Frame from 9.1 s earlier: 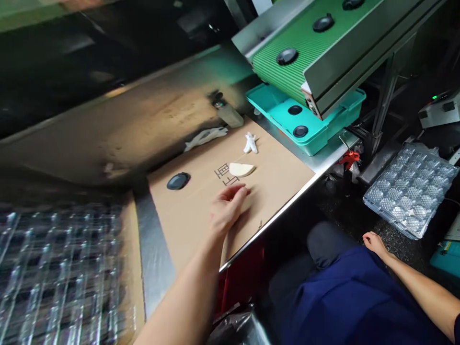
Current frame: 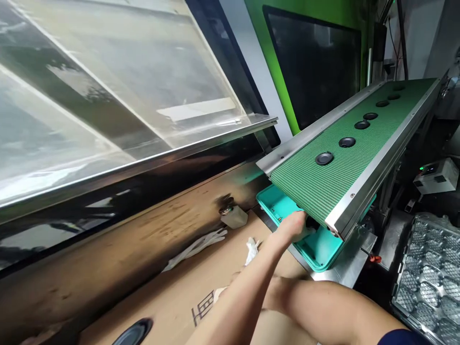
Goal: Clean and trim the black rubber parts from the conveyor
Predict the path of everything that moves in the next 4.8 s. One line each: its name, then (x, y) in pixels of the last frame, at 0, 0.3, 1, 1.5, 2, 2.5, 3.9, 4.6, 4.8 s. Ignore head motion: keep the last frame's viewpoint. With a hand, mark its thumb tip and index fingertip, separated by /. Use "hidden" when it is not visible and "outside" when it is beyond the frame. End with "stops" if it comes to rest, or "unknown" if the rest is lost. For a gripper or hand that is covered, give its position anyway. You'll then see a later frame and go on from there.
black round rubber part: (310, 222) (241, 260) (197, 309) (167, 343) (166, 343) outside outside outside outside
cream half-round sponge: hidden hidden hidden (194, 304) (191, 307) (199, 301) (181, 338) (218, 286) (216, 289)
left hand: (316, 230)/(311, 223) (244, 269)/(245, 246) (167, 337)/(189, 304) (189, 321)/(200, 305) (185, 316)/(195, 304) (151, 334)/(172, 312) (172, 326)/(188, 306) (166, 332)/(185, 308) (164, 335)/(179, 311)

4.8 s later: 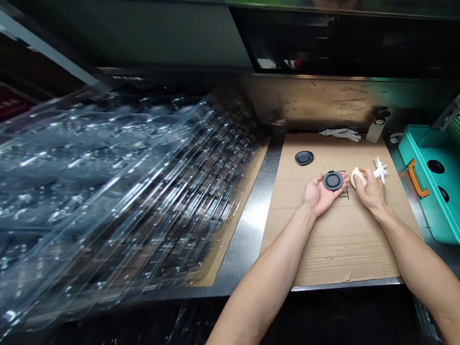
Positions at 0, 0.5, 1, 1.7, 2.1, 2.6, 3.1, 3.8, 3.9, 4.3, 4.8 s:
black round rubber part: (332, 180) (335, 181) (332, 176) (339, 181) (344, 190) (345, 191) (346, 191) (343, 188) (336, 179) (334, 178) (327, 176)
cream half-round sponge: (358, 177) (343, 186) (349, 207) (349, 207) (349, 207) (349, 207) (349, 207) (349, 207) (349, 207) (349, 207) (349, 201)
small white rag: (379, 170) (379, 170) (379, 163) (358, 179) (357, 183) (357, 184) (356, 187) (357, 184) (368, 176) (368, 176) (387, 187)
left hand: (325, 175)/(337, 170) (329, 174)/(339, 170) (322, 169)/(334, 167) (329, 169)/(348, 176) (341, 171)/(352, 189) (345, 173)/(350, 192) (346, 174)/(350, 190) (339, 170)/(349, 184) (331, 167)/(345, 178) (323, 165)/(343, 173) (320, 171)/(329, 165)
right hand: (356, 177)/(360, 170) (345, 182)/(345, 177) (365, 170)/(363, 175) (351, 177)/(348, 174) (352, 183)/(349, 182) (351, 184)/(350, 185) (351, 184)/(348, 185) (354, 180)/(350, 181) (360, 174)/(357, 174) (362, 173)/(361, 172) (355, 204)/(347, 195)

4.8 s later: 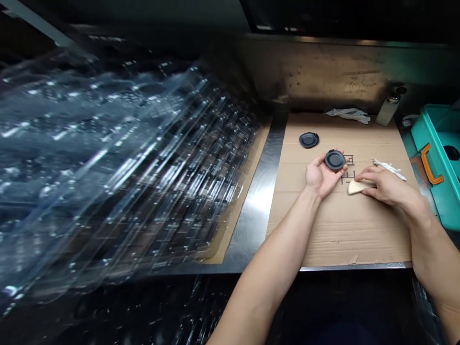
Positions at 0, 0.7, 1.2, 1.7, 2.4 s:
black round rubber part: (334, 160) (344, 168) (359, 175) (344, 164) (343, 167)
cream half-round sponge: (357, 187) (367, 157) (365, 163) (354, 162) (357, 164)
left hand: (326, 154)/(336, 148) (343, 158)/(349, 157) (376, 186)/(351, 143) (341, 153)/(343, 147) (336, 157)/(348, 156)
right hand: (363, 190)/(354, 181) (363, 165)/(363, 157) (361, 169)/(361, 160) (352, 166)/(351, 154) (353, 169)/(354, 159)

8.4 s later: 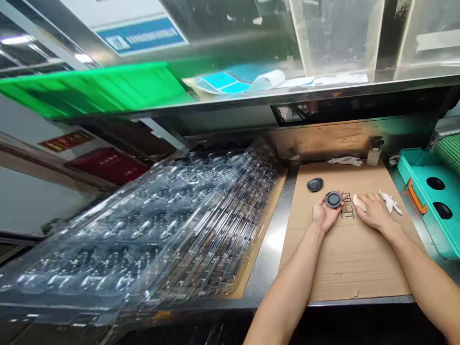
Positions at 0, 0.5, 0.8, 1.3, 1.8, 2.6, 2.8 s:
black round rubber part: (333, 199) (337, 199) (337, 200) (335, 203) (337, 206) (342, 205) (345, 207)
cream half-round sponge: (359, 202) (360, 200) (360, 200) (340, 206) (342, 202) (343, 216) (353, 202)
left hand: (327, 194)/(337, 191) (350, 202)/(334, 186) (352, 203)/(329, 183) (333, 196)/(341, 192) (334, 197)/(343, 194) (338, 197)/(347, 196) (338, 198)/(348, 196)
right hand: (358, 206)/(356, 197) (357, 204)/(358, 194) (358, 206)/(356, 195) (341, 211)/(340, 202) (341, 211)/(338, 201) (346, 211)/(343, 211) (353, 202)/(351, 198)

